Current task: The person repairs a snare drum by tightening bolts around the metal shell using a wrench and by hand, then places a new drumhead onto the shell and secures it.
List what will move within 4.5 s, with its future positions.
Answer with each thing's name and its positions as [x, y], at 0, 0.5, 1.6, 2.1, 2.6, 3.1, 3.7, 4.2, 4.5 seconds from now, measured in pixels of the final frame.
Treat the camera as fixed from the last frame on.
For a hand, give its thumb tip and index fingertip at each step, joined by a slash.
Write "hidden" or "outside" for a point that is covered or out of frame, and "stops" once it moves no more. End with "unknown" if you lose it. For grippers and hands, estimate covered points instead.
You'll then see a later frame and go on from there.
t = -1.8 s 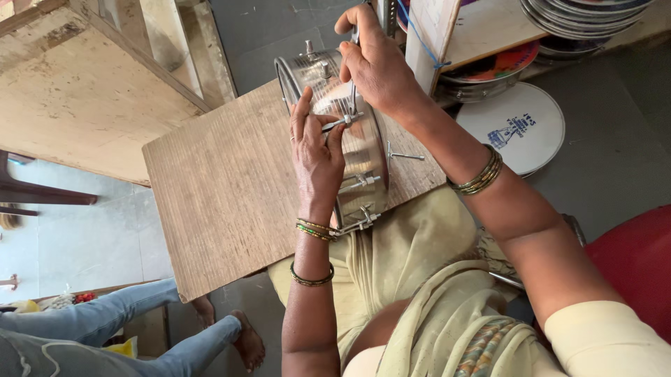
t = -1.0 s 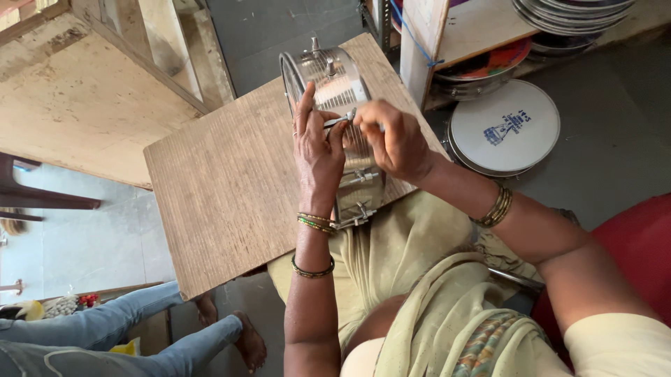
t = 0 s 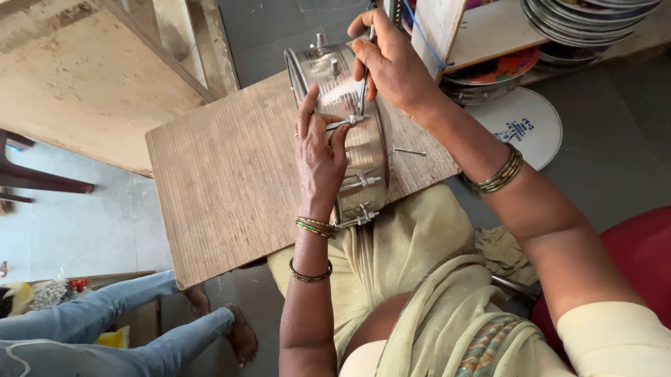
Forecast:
metal snare drum: [346, 136] [341, 135] [330, 142] [334, 140] [327, 143] [335, 142] [324, 142] [340, 139] [338, 139]
small steel wrench: [367, 69] [357, 77] [349, 81] [353, 130] [375, 106] [340, 87] [361, 128] [343, 87] [347, 108]
steel hooked tension bolt: [341, 124] [337, 122] [319, 132] [328, 132] [317, 130] [323, 134] [314, 123] [327, 132] [332, 128]
left hand: [345, 126]/[338, 123] [343, 121]/[335, 122] [324, 132]/[315, 132] [334, 134]/[324, 133] [321, 131]/[313, 132] [327, 136]/[319, 132] [317, 124]/[310, 123] [332, 134]/[324, 129] [336, 135]/[331, 128]
right hand: [355, 43]/[354, 36] [345, 52]/[342, 47] [336, 54]/[332, 50] [342, 129]/[337, 117] [372, 96]/[369, 99] [322, 61]/[321, 60] [361, 128]/[362, 130] [322, 57]/[322, 58] [341, 98]/[336, 83]

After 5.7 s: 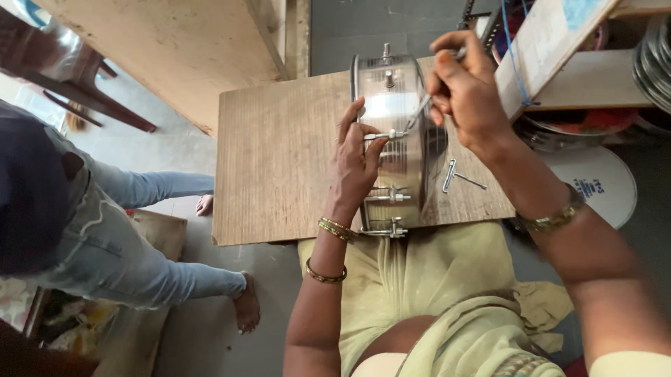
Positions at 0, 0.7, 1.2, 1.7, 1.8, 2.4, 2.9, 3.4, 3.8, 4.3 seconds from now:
metal snare drum: [393, 147] [399, 150] [411, 155] [407, 151] [406, 152] [410, 154] [416, 158] [413, 151] [416, 156] [418, 155]
small steel wrench: [434, 92] [411, 161] [436, 102] [416, 163] [418, 165] [456, 156] [444, 108] [435, 143] [429, 171] [483, 108]
steel hooked tension bolt: [380, 136] [387, 134] [398, 142] [399, 136] [398, 136] [400, 139] [408, 147] [398, 138] [410, 138] [412, 138]
left hand: [384, 138]/[378, 134] [393, 134]/[385, 132] [404, 143]/[397, 139] [401, 140]/[394, 134] [403, 138]/[394, 134] [411, 140]/[402, 137] [410, 149]/[405, 144] [406, 142]/[404, 133] [414, 141]/[408, 135] [415, 141]/[410, 135]
right hand: [440, 54]/[435, 50] [401, 195]/[399, 193] [422, 68]/[417, 69] [397, 189]/[393, 183] [399, 198]/[395, 195] [427, 154]/[429, 141] [431, 69]/[427, 73] [402, 168]/[398, 164] [407, 201]/[404, 194] [480, 65]/[473, 65]

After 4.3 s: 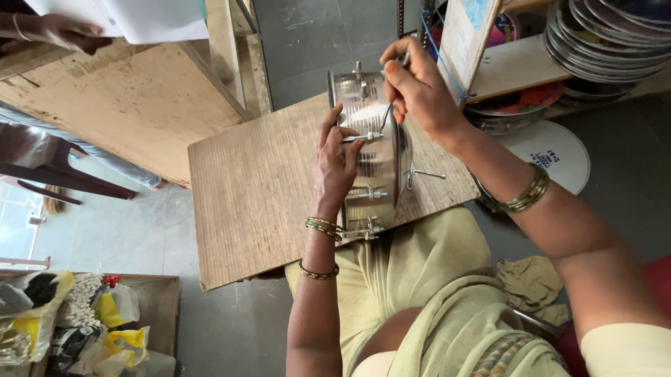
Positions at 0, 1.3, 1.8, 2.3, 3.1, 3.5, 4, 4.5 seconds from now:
metal snare drum: [367, 152] [359, 141] [359, 140] [358, 146] [360, 149] stops
small steel wrench: [394, 94] [430, 145] [422, 161] hidden hidden hidden hidden hidden
steel hooked tension bolt: [358, 138] [341, 136] [340, 136] [345, 137] [348, 136] [349, 137] [342, 134] [343, 134]
left hand: [361, 140]/[356, 136] [347, 136]/[342, 135] [345, 138]/[340, 134] [351, 138]/[334, 117] [355, 139]/[339, 116] [355, 139]/[338, 116] [352, 138]/[322, 114] [348, 136]/[324, 127]
right hand: [389, 62]/[385, 63] [430, 114]/[433, 117] [422, 120]/[427, 106] [370, 139]/[365, 123] [374, 139]/[371, 126] [374, 142]/[371, 123] [367, 139]/[364, 118] [368, 141]/[365, 125]

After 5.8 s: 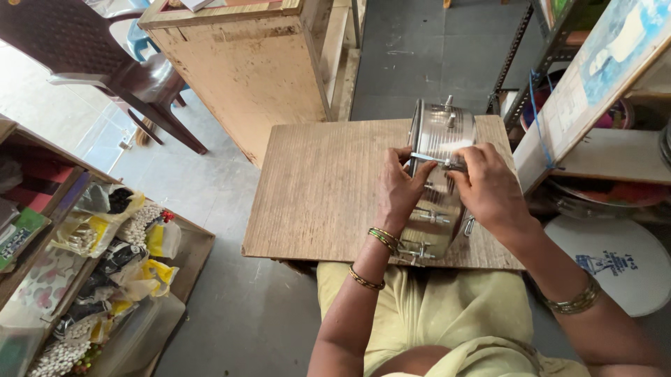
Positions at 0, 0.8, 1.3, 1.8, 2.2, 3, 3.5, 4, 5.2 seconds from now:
steel hooked tension bolt: [430, 159] [433, 159] [434, 158] [433, 159] [430, 157] [434, 158] [443, 161] [446, 155] [455, 157]
left hand: [435, 162]/[411, 150] [438, 163]/[415, 151] [438, 164]/[415, 154] [437, 163]/[414, 154] [436, 161]/[410, 151] [424, 161]/[415, 147] [426, 158]/[415, 148] [412, 160]/[410, 154] [405, 166]/[416, 153]
right hand: [452, 171]/[459, 153] [455, 172]/[460, 156] [459, 168]/[464, 149] [456, 171]/[466, 161] [456, 170]/[456, 156] [454, 167]/[457, 155] [463, 165]/[467, 157] [461, 157]/[460, 150] [470, 148]/[472, 144]

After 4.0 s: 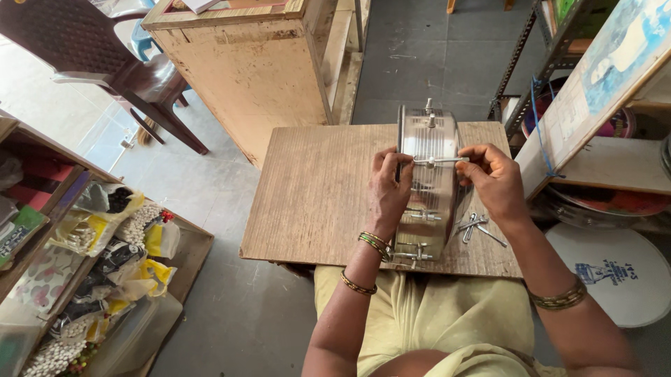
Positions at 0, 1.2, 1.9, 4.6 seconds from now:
metal snare drum: [428, 185] [427, 184] [423, 175] [386, 192]
steel hooked tension bolt: [445, 160] [454, 162] [456, 150] hidden
left hand: [411, 164]/[408, 158] [403, 170]/[415, 158] [415, 166]/[426, 154] [406, 169]/[390, 157]
right hand: [459, 163]/[459, 155] [468, 154]/[470, 150] [464, 156]/[460, 148] [451, 174]/[449, 173]

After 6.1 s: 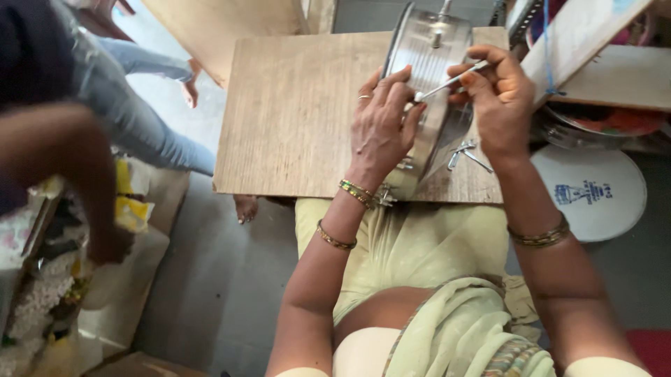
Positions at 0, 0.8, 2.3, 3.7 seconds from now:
metal snare drum: [425, 105] [424, 109] [424, 107] [408, 119]
steel hooked tension bolt: [453, 81] [455, 89] [458, 78] [444, 104]
left hand: [420, 106]/[411, 97] [406, 99]/[420, 77] [397, 97]/[418, 72] [438, 104]/[436, 96]
right hand: [465, 73]/[468, 57] [471, 91]/[469, 86] [471, 77]/[472, 69] [459, 100]/[451, 101]

